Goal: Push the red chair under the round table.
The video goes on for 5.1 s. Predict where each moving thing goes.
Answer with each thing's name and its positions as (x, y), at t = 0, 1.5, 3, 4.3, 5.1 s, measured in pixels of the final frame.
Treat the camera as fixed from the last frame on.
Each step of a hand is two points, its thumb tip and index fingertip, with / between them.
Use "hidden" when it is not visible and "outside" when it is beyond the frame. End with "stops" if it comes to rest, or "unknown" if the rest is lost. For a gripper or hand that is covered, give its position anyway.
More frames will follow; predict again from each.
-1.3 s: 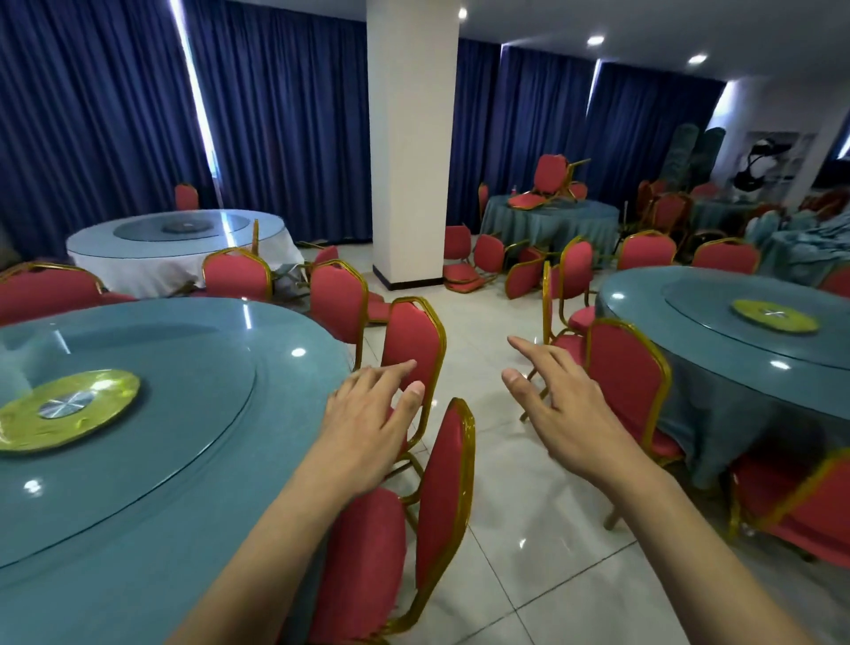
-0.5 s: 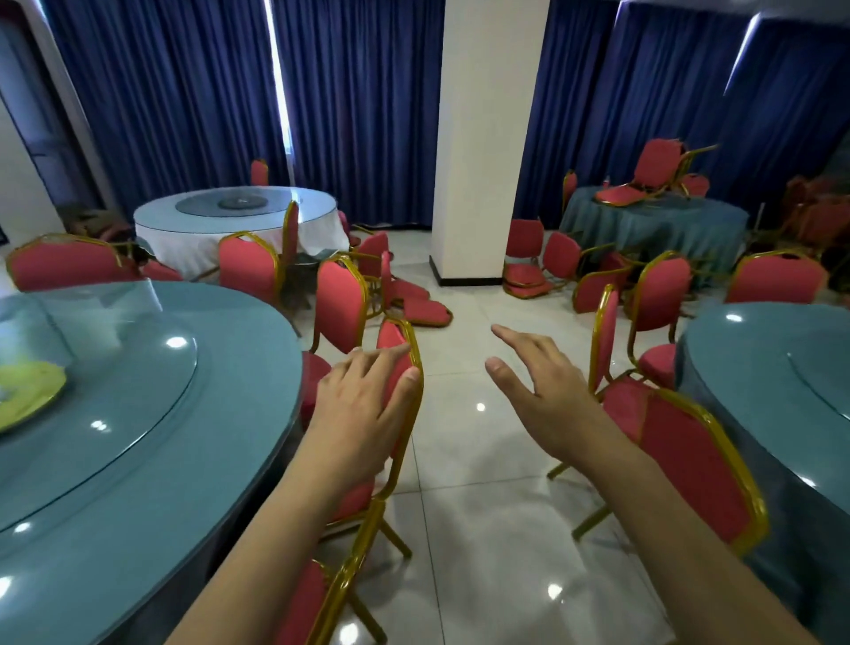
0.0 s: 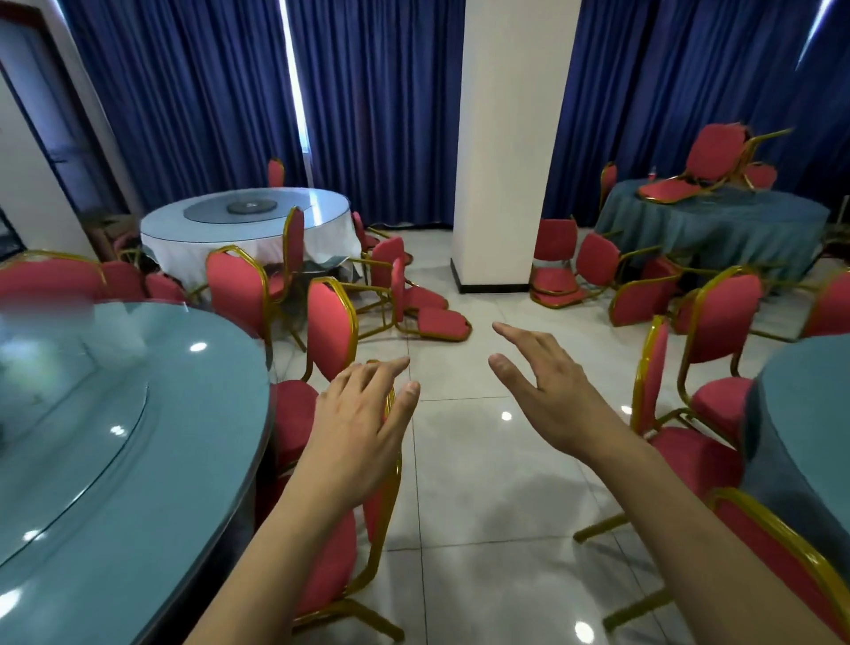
red chair with gold frame: (286, 261) (286, 261) (286, 261) (280, 244) (284, 250)
left hand: (410, 382)/(409, 352) (435, 198)/(420, 203) (330, 177)/(321, 181) (301, 207)/(290, 209) (291, 212)/(281, 216)
right hand: (496, 351)/(497, 319) (456, 192)/(448, 188) (340, 168)/(333, 170) (299, 206)/(296, 211) (307, 209)/(306, 216)

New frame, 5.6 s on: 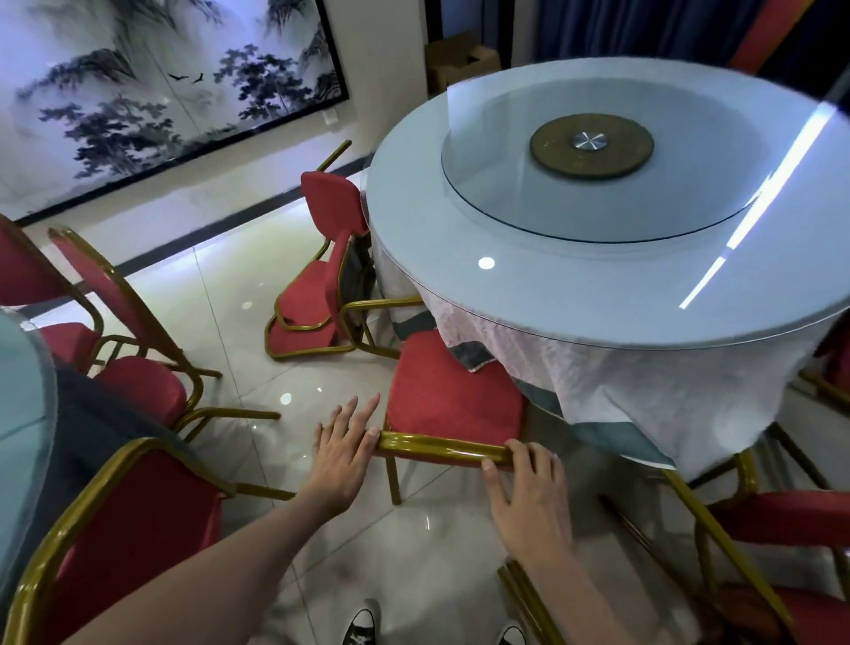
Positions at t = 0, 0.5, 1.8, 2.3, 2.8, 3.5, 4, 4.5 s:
red chair with gold frame: (452, 406) (367, 416) (386, 345) (377, 318) (355, 299) (428, 357) stops
left hand: (373, 425)/(376, 393) (294, 413)/(319, 383) (311, 324)/(333, 313) (305, 287)/(325, 278) (297, 270)/(318, 262) (310, 250)/(338, 239) (379, 309)/(428, 291) outside/(620, 592)
right hand: (494, 457)/(509, 437) (382, 487)/(416, 483) (381, 376)/(411, 373) (356, 336)/(387, 335) (340, 318)/(373, 321) (361, 290)/(402, 284) (444, 372)/(502, 367) outside

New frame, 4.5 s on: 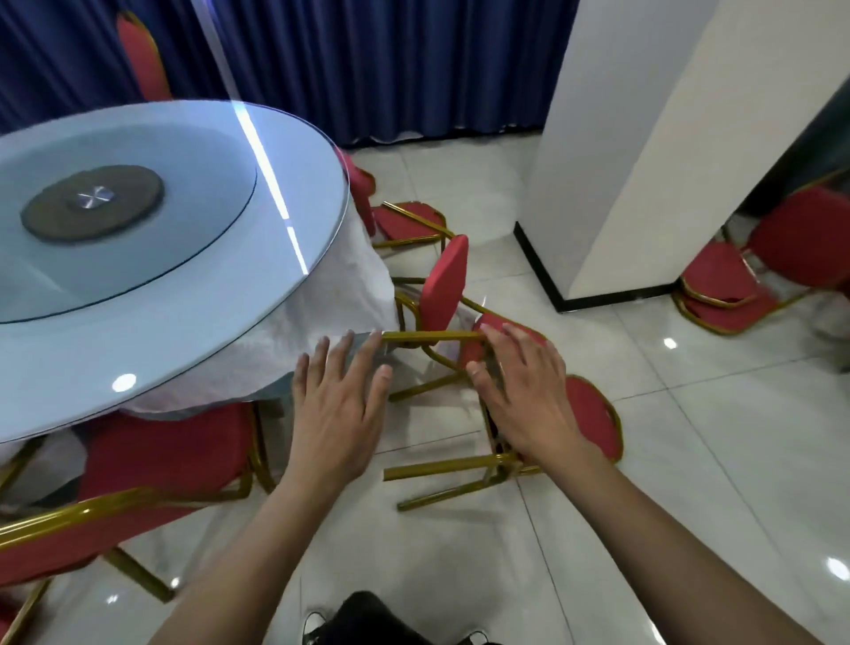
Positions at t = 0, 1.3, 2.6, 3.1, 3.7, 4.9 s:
red chair with gold frame: (538, 419) (538, 419) (538, 419) (538, 419) (543, 417) (566, 403)
left hand: (386, 370)/(381, 331) (641, 225)/(617, 211) (704, 305)/(673, 300) (655, 366)/(634, 376) (603, 431)/(589, 442) (637, 419)/(622, 441)
right hand: (482, 359)/(491, 327) (693, 226)/(681, 215) (678, 267)/(650, 261) (618, 322)/(597, 317) (580, 382)/(564, 373) (615, 369)/(595, 355)

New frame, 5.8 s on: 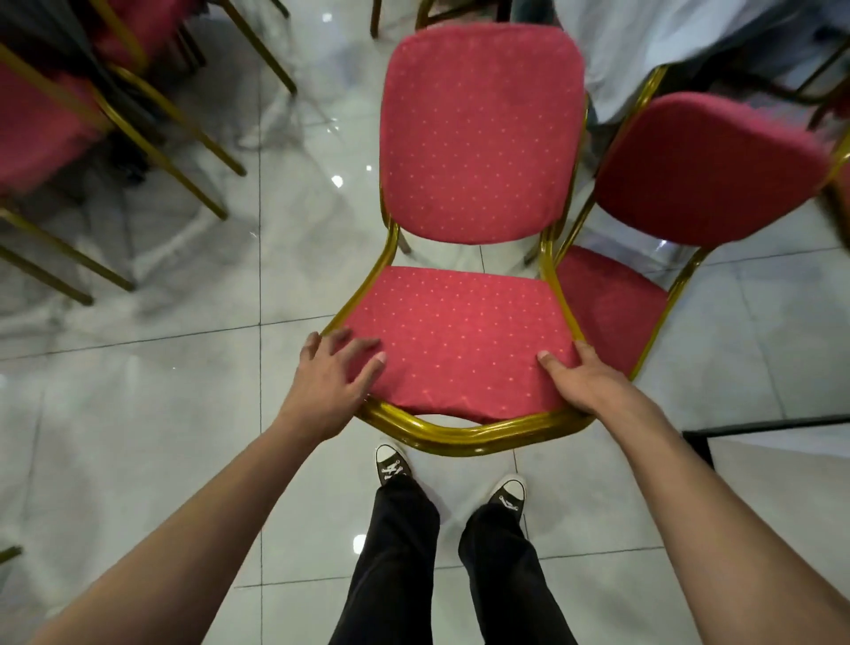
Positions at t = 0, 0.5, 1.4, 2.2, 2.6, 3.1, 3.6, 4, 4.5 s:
red chair with gold frame: (471, 259) (479, 189) (476, 109) (502, 86) (488, 84) (489, 61) (517, 23) (523, 6) (522, 6)
left hand: (383, 355)/(378, 337) (384, 230)/(364, 186) outside outside outside outside outside outside outside
right hand: (540, 346)/(576, 335) (580, 212)/(595, 201) outside/(590, 3) outside outside outside outside outside outside

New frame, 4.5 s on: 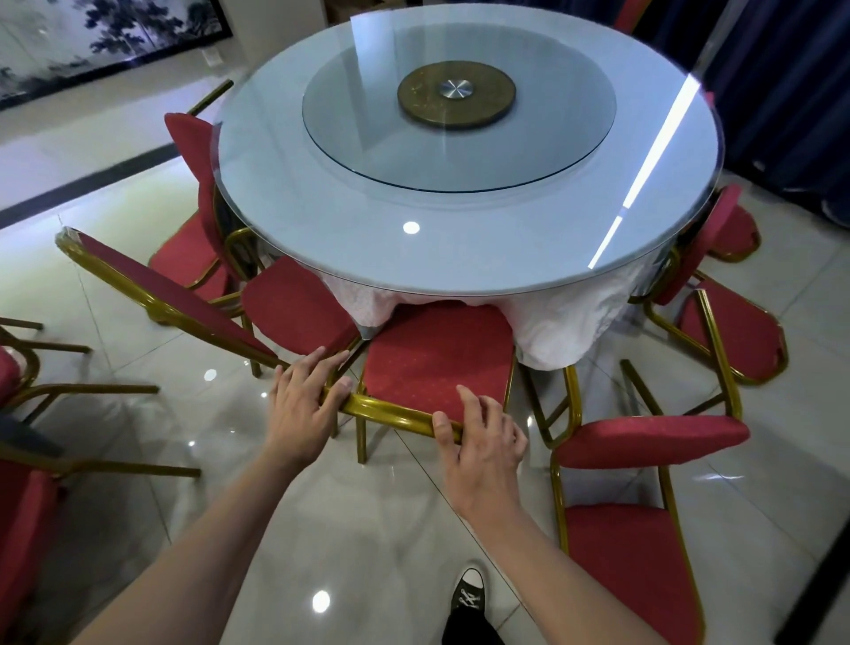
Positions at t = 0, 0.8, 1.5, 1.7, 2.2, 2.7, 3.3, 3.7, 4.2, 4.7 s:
red chair with gold frame: (432, 375) (409, 361) stops
left hand: (342, 372)/(346, 352) (366, 415)/(365, 363) (515, 638)/(527, 513) outside/(679, 640) outside outside outside outside outside outside/(633, 616)
right hand: (444, 413)/(460, 388) (451, 432)/(463, 385) outside/(678, 571) outside outside outside outside outside outside (721, 643)/(727, 612)

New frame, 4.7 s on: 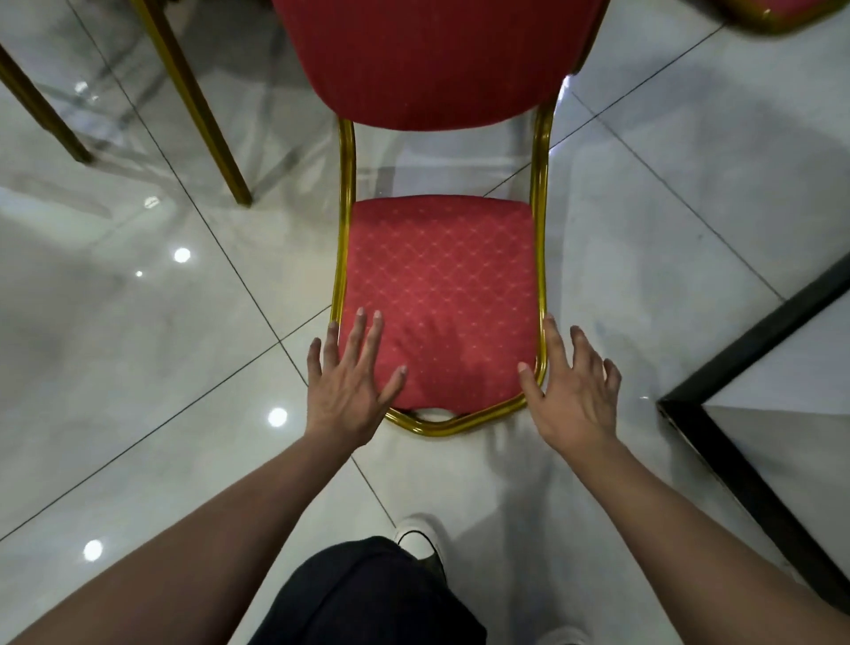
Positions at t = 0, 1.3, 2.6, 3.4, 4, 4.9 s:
left hand: (400, 365)/(371, 316) (382, 393)/(335, 330) unknown
right hand: (525, 361)/(555, 318) (530, 381)/(588, 333) unknown

